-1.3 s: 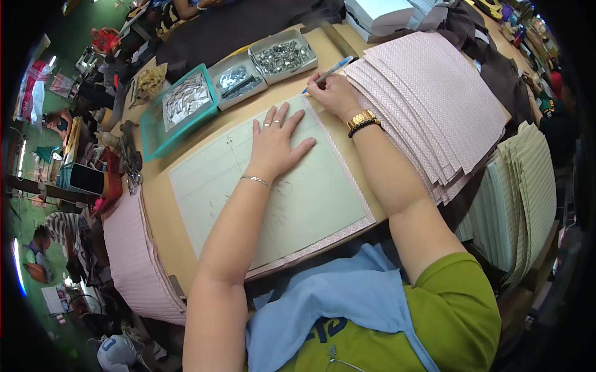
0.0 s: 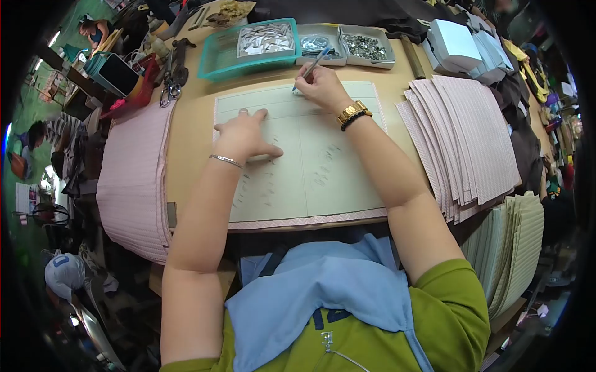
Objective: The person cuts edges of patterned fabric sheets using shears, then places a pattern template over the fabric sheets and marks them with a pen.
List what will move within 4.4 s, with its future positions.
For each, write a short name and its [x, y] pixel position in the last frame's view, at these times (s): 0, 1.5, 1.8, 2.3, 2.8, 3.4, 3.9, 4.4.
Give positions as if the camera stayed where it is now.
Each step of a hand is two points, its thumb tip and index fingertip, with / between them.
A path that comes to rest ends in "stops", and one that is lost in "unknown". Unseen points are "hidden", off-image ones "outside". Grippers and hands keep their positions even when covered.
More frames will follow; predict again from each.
blue ballpoint pen: [311, 68] [309, 72] [285, 138] [253, 222] [280, 213] [402, 210] [408, 201] [389, 191]
pink patterned fabric sheet: [307, 220] [307, 220] [307, 220] [307, 220] [307, 220] [307, 220] [307, 220] [372, 135]
left hand: [275, 157]/[260, 113] [276, 156]/[259, 117] [277, 154]/[260, 114] [277, 154]/[261, 112] [277, 155]/[260, 116] [275, 154]/[262, 112] [275, 154]/[260, 112] [225, 165]/[201, 144]
right hand: [297, 79]/[302, 83] [297, 81]/[302, 82] [265, 160]/[265, 158] [239, 230]/[232, 225] [268, 226]/[263, 221] [379, 214]/[380, 213] [385, 207]/[387, 204] [378, 189]/[383, 175]

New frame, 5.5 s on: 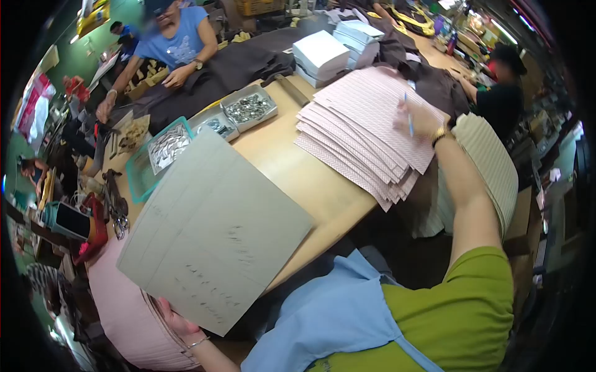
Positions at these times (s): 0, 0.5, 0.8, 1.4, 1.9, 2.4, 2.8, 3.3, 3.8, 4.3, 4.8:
blue ballpoint pen: [409, 113] [348, 154] [366, 159] [434, 135] [433, 137] [426, 137] [425, 135] [443, 143] [445, 140] [450, 138] [395, 137]
pale green pattern template: [214, 232] [235, 220] [243, 178] [327, 77] [332, 81] [325, 89] [339, 90] [360, 81] [352, 78] [356, 78] [278, 161]
pink patterned fabric sheet: [377, 116] [348, 161] stops
pink patterned fabric sheet: [121, 312] [121, 312] [121, 312] [172, 265] [229, 235] [232, 231] [236, 233] [238, 253] [242, 241] [235, 233] [283, 284]
left hand: [160, 299]/[165, 280] [170, 284]/[167, 268] [144, 276]/[126, 272] [224, 293]/[208, 277] [256, 266]/[219, 245] [226, 213]/[200, 189] [227, 212]/[201, 190] [225, 265]/[202, 224] [252, 254]/[225, 215] [215, 256]/[179, 232] [187, 231]/[171, 221]
right hand: [395, 121]/[400, 106] [327, 158]/[320, 142] [334, 156]/[323, 146] [412, 103]/[400, 95] [410, 104]/[397, 99] [400, 107]/[390, 100] [399, 109]/[391, 101] [417, 110]/[409, 101] [420, 105]/[414, 95] [428, 105]/[421, 96] [357, 133]/[353, 125]

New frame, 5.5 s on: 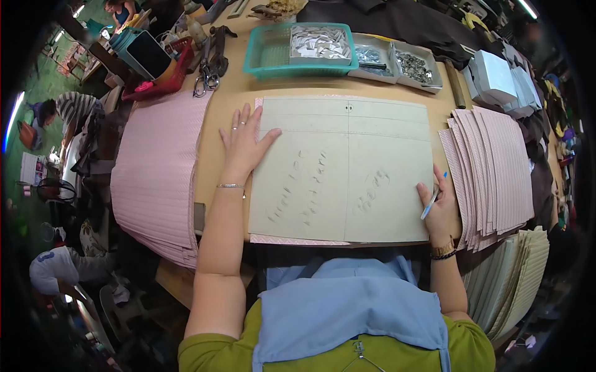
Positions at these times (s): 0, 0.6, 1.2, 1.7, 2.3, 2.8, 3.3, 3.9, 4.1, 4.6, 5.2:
blue ballpoint pen: [433, 196] [439, 180] [428, 137] stops
right hand: [419, 186]/[432, 165] [422, 179]/[432, 162] [409, 140]/[420, 124] [409, 140]/[421, 118] [407, 138]/[417, 120] stops

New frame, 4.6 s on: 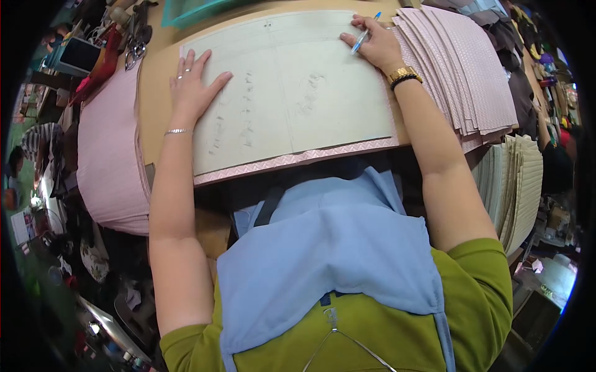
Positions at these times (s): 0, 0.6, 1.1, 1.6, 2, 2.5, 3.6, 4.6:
blue ballpoint pen: [365, 33] [366, 32] [392, 28] [546, 143] [539, 160] [540, 150] [365, 43] [364, 40]
pale green pattern template: [283, 88] [284, 88] [279, 84] [467, 25] [495, 42] [495, 33] [286, 83] [279, 80]
pink patterned fabric sheet: [296, 159] [296, 159] [296, 159] [296, 97] [293, 77] [299, 158] stops
left hand: [227, 77]/[206, 53] [230, 78]/[208, 53] [232, 77]/[197, 53] [244, 65]/[213, 45] [218, 32]/[218, 29] [280, 169]/[288, 157] [206, 78]/[184, 59] [206, 75]/[181, 58]
right hand: [342, 37]/[355, 24] [345, 37]/[355, 24] [366, 19]/[366, 14] [544, 106]/[539, 94] [547, 125]/[544, 116] [546, 115]/[542, 103] [345, 50]/[354, 30] [344, 48]/[351, 27]

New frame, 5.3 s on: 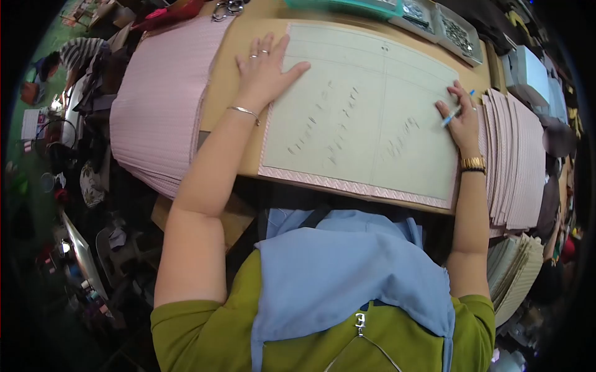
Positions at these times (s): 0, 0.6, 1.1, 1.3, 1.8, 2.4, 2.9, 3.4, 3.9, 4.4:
blue ballpoint pen: [457, 109] [457, 108] [458, 109] [458, 109] [457, 108] [457, 108] [460, 113] [465, 156] [509, 198] [543, 252]
pale green pattern template: [365, 112] [378, 120] [380, 118] [376, 113] [371, 110] [375, 115] [379, 117] [383, 126] [419, 140] [562, 147]
pink patterned fabric sheet: [354, 188] [354, 188] [354, 188] [354, 188] [354, 188] [354, 188] [354, 188] [354, 188] [354, 188] [375, 113]
left hand: [304, 66]/[282, 35] [301, 65]/[284, 36] [301, 67]/[286, 36] [304, 68]/[287, 37] [303, 66]/[283, 36] [343, 89]/[322, 47] [344, 96]/[319, 52] [354, 121]/[322, 76] [309, 93]/[279, 70] [288, 82]/[287, 70]
right hand: [438, 104]/[449, 88] [440, 107]/[453, 93] [439, 107]/[453, 94] [440, 107]/[455, 93] [438, 106]/[450, 91] [437, 105]/[450, 91] [442, 107]/[454, 96] [449, 152]/[466, 134] [500, 172]/[507, 156] [558, 236]/[560, 228]

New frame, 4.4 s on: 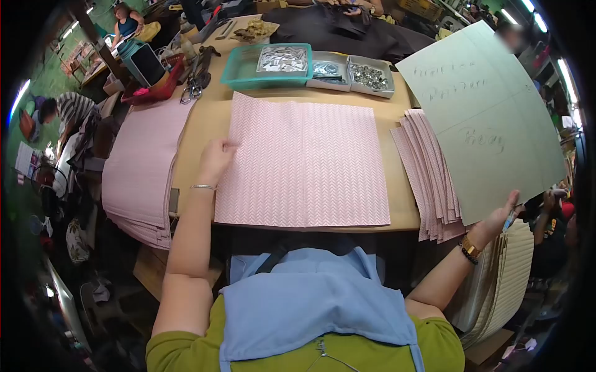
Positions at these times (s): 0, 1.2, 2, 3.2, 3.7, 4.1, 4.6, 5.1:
blue ballpoint pen: [510, 219] [503, 203] [386, 163] [368, 126] [368, 126] [368, 126] [370, 125] [268, 87]
pale green pattern template: [484, 116] [462, 114] [302, 158] [299, 157] [295, 155] [291, 155] [296, 160] [292, 157]
pink patterned fabric sheet: [303, 163] [308, 171] [287, 224] stops
left hand: [233, 149]/[233, 140] [265, 180]/[265, 138] [239, 154]/[223, 131] [240, 146]/[226, 120] [239, 145]/[225, 120] [241, 143]/[225, 119] [247, 153]/[244, 122] [248, 158]/[242, 122]
right hand: [518, 193]/[520, 187] [509, 175]/[511, 168] [371, 160]/[381, 140] [355, 129]/[365, 111] [355, 129]/[361, 114] [355, 128]/[362, 114] [355, 125]/[362, 114] [253, 92]/[252, 92]

